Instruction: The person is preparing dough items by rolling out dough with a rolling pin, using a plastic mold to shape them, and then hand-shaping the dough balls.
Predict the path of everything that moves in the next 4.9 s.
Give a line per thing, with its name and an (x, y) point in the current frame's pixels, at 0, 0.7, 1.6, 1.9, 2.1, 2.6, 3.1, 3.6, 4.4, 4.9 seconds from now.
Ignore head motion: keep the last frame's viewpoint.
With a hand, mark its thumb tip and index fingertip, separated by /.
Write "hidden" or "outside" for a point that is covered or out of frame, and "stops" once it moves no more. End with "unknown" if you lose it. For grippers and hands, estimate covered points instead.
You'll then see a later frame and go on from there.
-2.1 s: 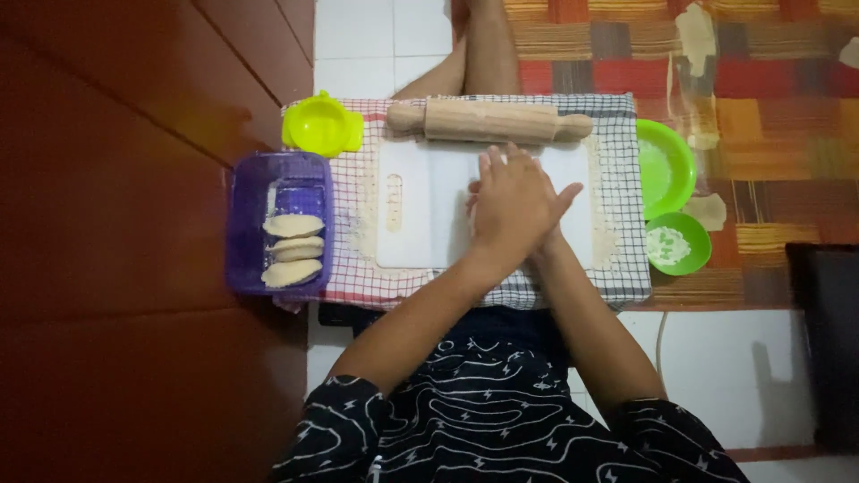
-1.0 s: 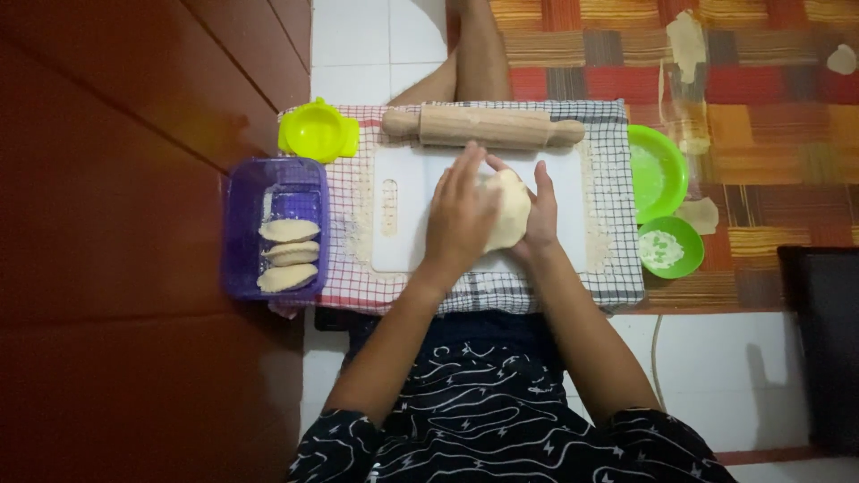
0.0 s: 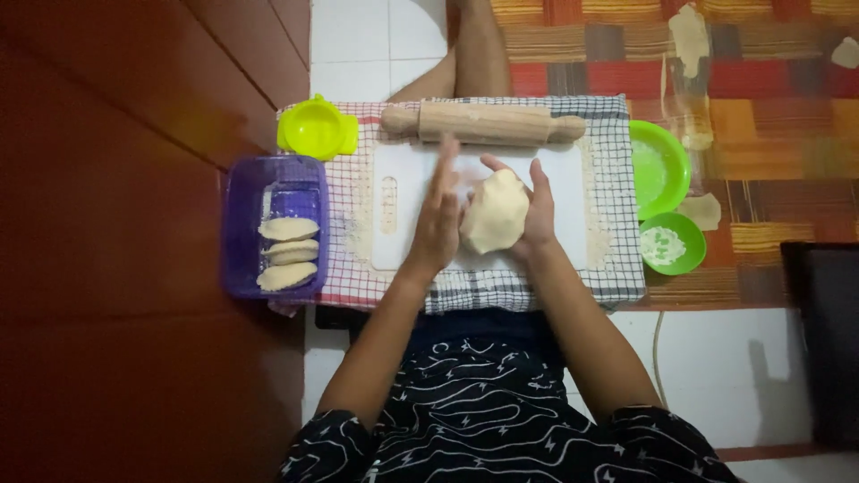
large ball of pale dough: (495, 212) (516, 208) (462, 213) (458, 218) (454, 210) (442, 221) (441, 214) (459, 236) (442, 201) (466, 223)
left hand: (461, 202)/(464, 139) (495, 206)/(489, 197) (424, 193)/(455, 181) (416, 182)/(449, 197) (419, 172)/(444, 196) (403, 176)/(436, 167) (405, 157)/(429, 129) (437, 160)/(413, 133) (396, 193)/(414, 185) (433, 194)/(447, 190)
right hand: (543, 162)/(488, 157) (572, 184)/(519, 163) (503, 194)/(468, 185) (522, 171)/(473, 197) (509, 167)/(466, 184) (485, 178)/(456, 210) (448, 207)/(438, 126) (467, 216)/(443, 213) (500, 177)/(484, 159) (521, 175)/(476, 201)

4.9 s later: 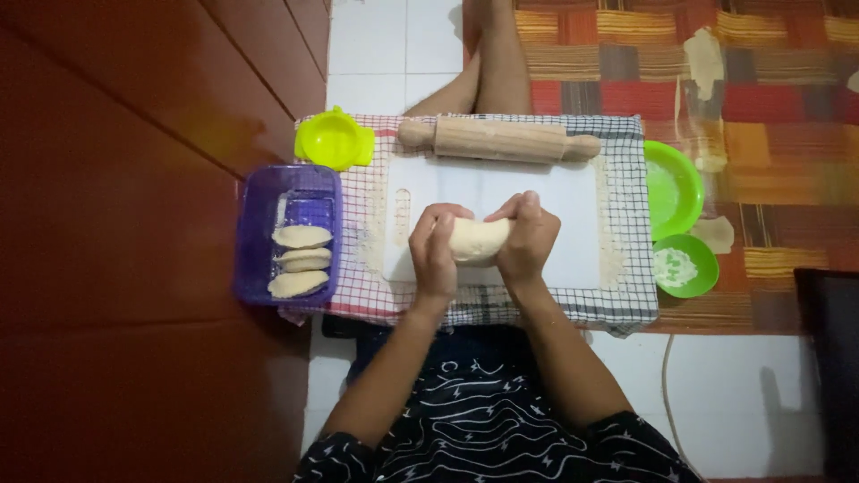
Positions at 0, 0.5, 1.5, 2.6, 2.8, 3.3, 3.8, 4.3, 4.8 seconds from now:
large ball of pale dough: (476, 240) (489, 258) (483, 249) (466, 250) (464, 253) (464, 255) (467, 242) (484, 228) (459, 213)
left hand: (445, 212)/(459, 207) (460, 224)/(480, 239) (438, 178)/(461, 187) (434, 209)/(468, 226) (439, 211)/(460, 232) (450, 211)/(468, 160) (481, 182)/(453, 120) (443, 197)/(434, 174) (459, 211)/(429, 192)
right hand: (533, 195)/(487, 219) (540, 203)/(511, 208) (523, 196)/(480, 223) (511, 202)/(478, 228) (499, 207)/(472, 233) (487, 219)/(476, 169) (484, 224)/(461, 200) (519, 199)/(492, 207) (492, 198)/(497, 164)

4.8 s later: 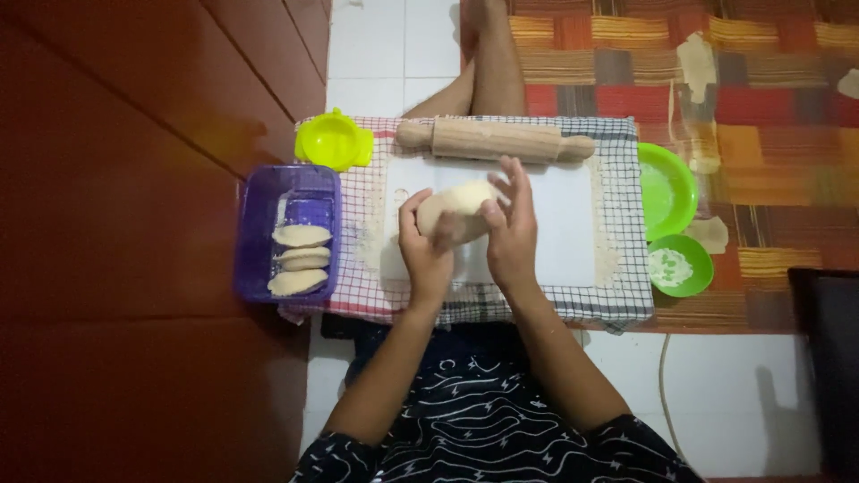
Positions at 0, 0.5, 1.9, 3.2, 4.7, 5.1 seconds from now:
large ball of pale dough: (456, 212) (474, 243) (476, 269) (463, 246) (458, 265) (462, 203)
left hand: (457, 210)/(427, 192) (461, 209)/(471, 220) (464, 209)/(426, 166) (457, 241)/(446, 214) (410, 185)/(430, 176) (452, 214)/(445, 192)
right hand: (489, 197)/(494, 163) (520, 195)/(484, 222) (486, 246)/(452, 249) (517, 204)/(473, 224) (482, 229)/(442, 237) (530, 189)/(490, 178)

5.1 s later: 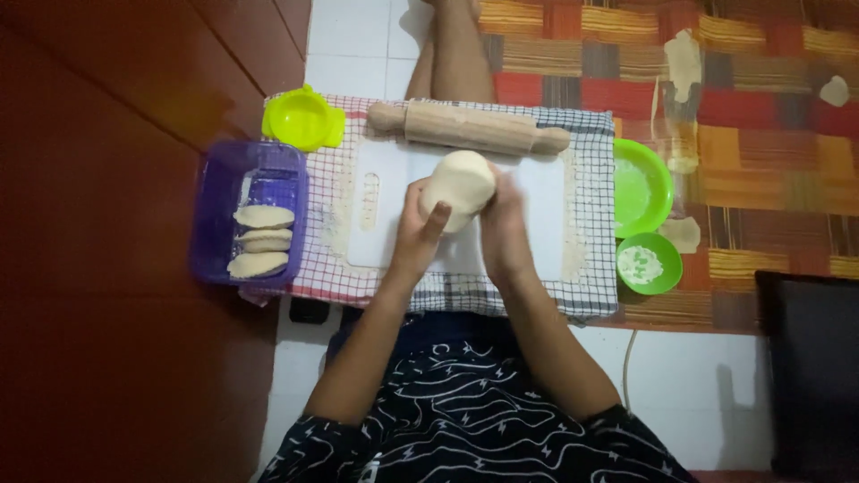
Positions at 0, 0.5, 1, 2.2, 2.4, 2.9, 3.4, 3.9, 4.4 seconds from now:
large ball of pale dough: (458, 189) (466, 214) (469, 225) (466, 214) (468, 213) (445, 192) (418, 176) (451, 192) (459, 201)
left hand: (447, 200)/(438, 178) (485, 216)/(465, 199) (479, 225)/(464, 206) (476, 217)/(466, 185) (494, 238)/(488, 199) (473, 217)/(453, 172) (414, 177)/(399, 146) (476, 216)/(449, 166) (455, 191)/(452, 168)
right hand: (528, 178)/(487, 165) (502, 174)/(471, 168) (649, 225)/(652, 227) (622, 267)/(624, 262) (620, 269)/(622, 264) (626, 267)/(628, 267) (533, 185)/(537, 183) (508, 184)/(507, 178) (457, 226)/(460, 202)

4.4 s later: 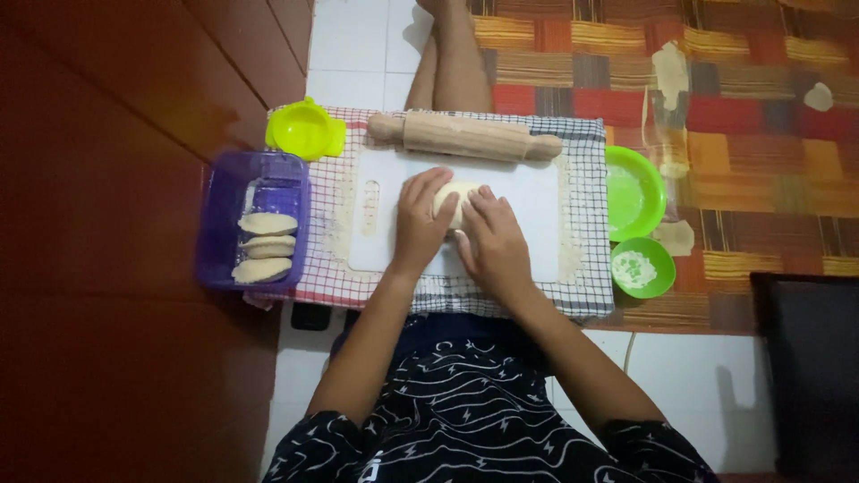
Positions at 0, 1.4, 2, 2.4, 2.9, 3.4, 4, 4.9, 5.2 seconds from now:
left hand: (456, 195)/(452, 173) (457, 208)/(431, 166) (464, 208)/(435, 164) (457, 194)/(432, 169) (483, 216)/(454, 161) (483, 212)/(471, 168) (463, 220)/(449, 161) (458, 199)/(453, 168) (471, 207)/(453, 171)
right hand: (458, 230)/(460, 206) (472, 199)/(483, 174) (465, 209)/(462, 174) (466, 208)/(464, 176) (462, 215)/(464, 176) (480, 206)/(467, 171) (470, 210)/(470, 171) (465, 202)/(468, 165) (461, 209)/(473, 163)

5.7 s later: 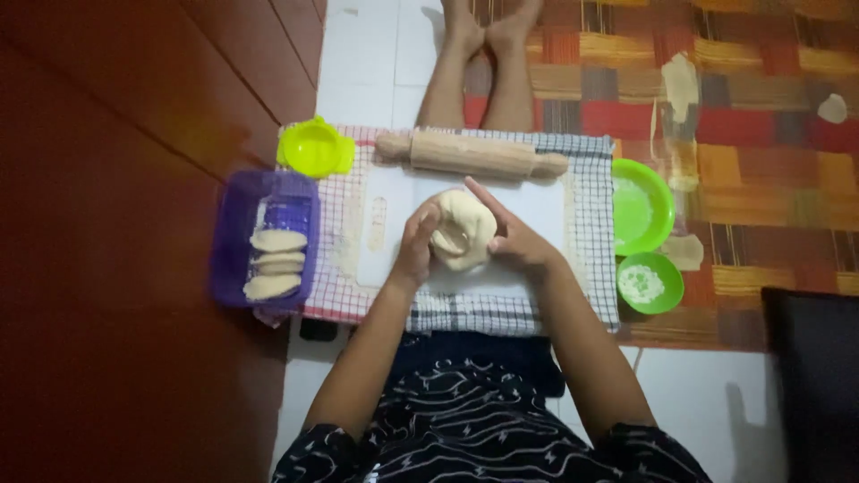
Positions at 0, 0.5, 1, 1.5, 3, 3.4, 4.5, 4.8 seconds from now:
large ball of pale dough: (462, 229) (463, 223) (455, 219) (451, 227) (445, 222) (449, 227) (441, 219) (442, 216)
left hand: (429, 209)/(445, 192) (486, 261)/(454, 188) (469, 228)/(443, 180) (471, 255)/(446, 185) (443, 219)/(450, 193) (464, 237)/(462, 201) (437, 207)/(433, 183) (438, 229)/(436, 181)
right hand: (488, 251)/(468, 181) (460, 234)/(467, 183) (483, 241)/(461, 184) (462, 236)/(444, 212) (452, 233)/(446, 212) (467, 218)/(443, 205) (470, 206)/(446, 188) (463, 218)/(448, 202)

